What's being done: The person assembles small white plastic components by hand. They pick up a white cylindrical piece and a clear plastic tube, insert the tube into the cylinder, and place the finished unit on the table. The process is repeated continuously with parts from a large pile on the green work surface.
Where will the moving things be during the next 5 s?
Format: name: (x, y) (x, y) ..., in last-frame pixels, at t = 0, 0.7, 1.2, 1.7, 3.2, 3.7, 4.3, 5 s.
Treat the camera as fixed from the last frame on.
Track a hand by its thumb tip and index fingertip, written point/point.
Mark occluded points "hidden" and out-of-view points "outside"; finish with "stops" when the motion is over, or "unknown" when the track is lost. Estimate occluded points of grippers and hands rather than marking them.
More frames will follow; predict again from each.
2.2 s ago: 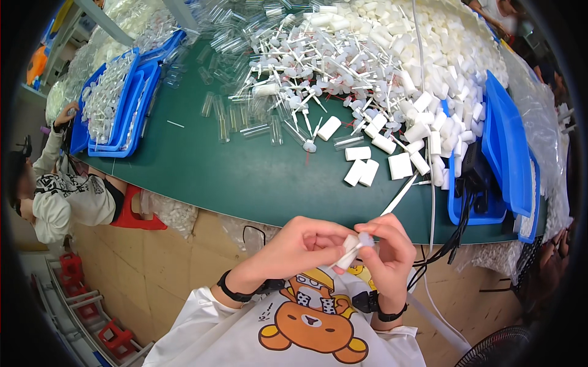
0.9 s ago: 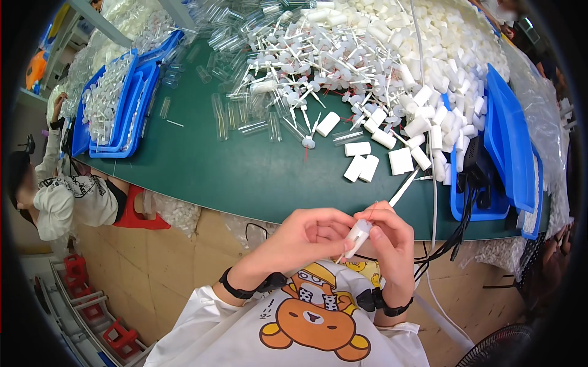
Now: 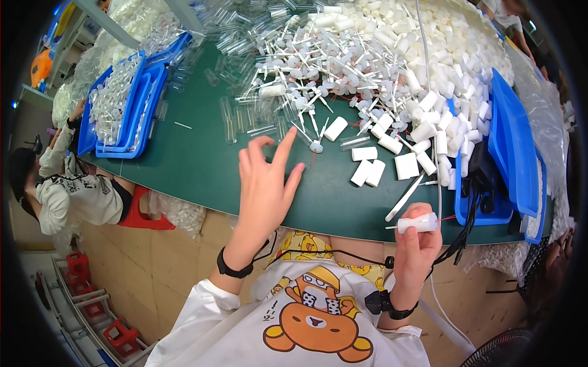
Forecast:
white plastic cylinder: (413, 224) (381, 254) (370, 244) (368, 247) (347, 251) (329, 244) stops
white stem with translucent cap and red thread: (433, 221) (405, 256) (390, 244) (388, 246) (358, 241) (330, 239) stops
clear plastic tube: (282, 128) (336, 249) (341, 244) (342, 244) hidden hidden hidden hidden
left hand: (297, 167)/(292, 138) (330, 262)/(338, 236) (337, 254)/(345, 231) (339, 257)/(349, 234) (349, 265)/(354, 247) (336, 249)/(340, 254) (336, 249)/(337, 255) (337, 250)/(328, 256)
right hand: (403, 227)/(409, 216) (363, 261)/(376, 244) (350, 253)/(361, 234) (347, 257)/(358, 239) (376, 250)/(339, 219) (317, 252)/(318, 242) (322, 247)/(317, 242) (306, 247)/(317, 232)

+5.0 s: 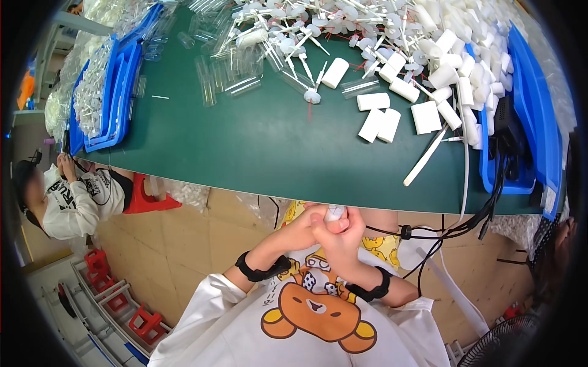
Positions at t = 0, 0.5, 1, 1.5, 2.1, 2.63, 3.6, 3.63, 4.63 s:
white plastic cylinder: (334, 216) (338, 223) (340, 221) (341, 217) (337, 216) (321, 221) hidden hidden hidden
white stem with translucent cap and red thread: (335, 210) (339, 210) (338, 211) (340, 212) (337, 210) (322, 214) hidden hidden hidden
left hand: (347, 221)/(337, 228) (333, 212)/(349, 224) (338, 209)/(350, 218) (345, 215)/(358, 222) (339, 216)/(346, 227) (331, 238)/(317, 233) (276, 200)/(275, 189) (277, 202)/(276, 190) (334, 197)/(330, 192)
right hand: (310, 218)/(323, 200) (324, 233)/(329, 210) (327, 225)/(332, 217) (338, 226)/(342, 209) (325, 225)/(330, 205) (307, 247)/(320, 212) (324, 260)/(331, 240) (323, 262)/(330, 242) (318, 111)/(317, 92)

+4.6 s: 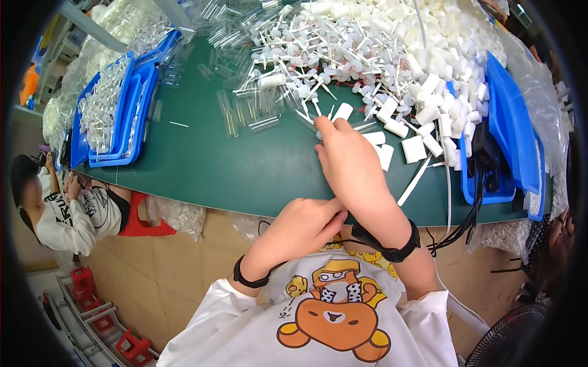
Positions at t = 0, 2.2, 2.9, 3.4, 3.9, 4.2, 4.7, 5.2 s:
white plastic cylinder: hidden (373, 197) (377, 211) (382, 215) (380, 204) (387, 206) (413, 213) (413, 206)
white stem with translucent cap and red thread: (320, 134) (414, 200) (389, 206) (388, 204) (384, 195) (392, 198) (427, 209) (431, 209)
clear plastic tube: (364, 127) (364, 127) (364, 127) (364, 127) (364, 127) (364, 127) (359, 136) (367, 201)
left hand: (341, 217)/(337, 214) (366, 192)/(380, 190) (374, 205)/(382, 201) (379, 214)/(384, 207) (381, 217)/(381, 196) (374, 216)/(378, 202) (360, 161)/(358, 148) (367, 211)/(377, 186)
right hand: (327, 147)/(326, 130) (403, 214)/(402, 189) (381, 213)/(382, 195) (387, 211)/(384, 193) (383, 221)/(390, 187) (376, 225)/(386, 189) (399, 225)/(408, 202) (393, 214)/(410, 195)

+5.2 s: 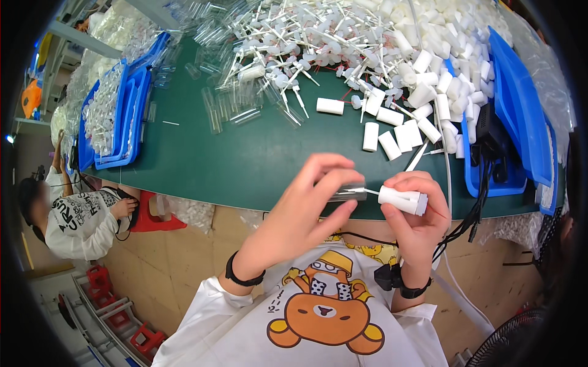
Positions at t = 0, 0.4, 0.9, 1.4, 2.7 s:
white plastic cylinder: (399, 199) (387, 218) (383, 229) (387, 219) (355, 231)
white stem with translucent cap and red thread: (421, 204) (409, 219) (403, 236) (409, 221) (371, 228)
clear plastic tube: (347, 194) (351, 216) (350, 222) (354, 219) (327, 238)
left hand: (350, 203)/(360, 177) (351, 228)/(369, 199) (352, 234)/(373, 200) (357, 230)/(375, 188) (356, 242)/(366, 222)
right hand: (380, 208)/(397, 187) (371, 224)/(384, 205) (367, 239)/(376, 218) (372, 233)/(378, 205) (372, 229)/(368, 226)

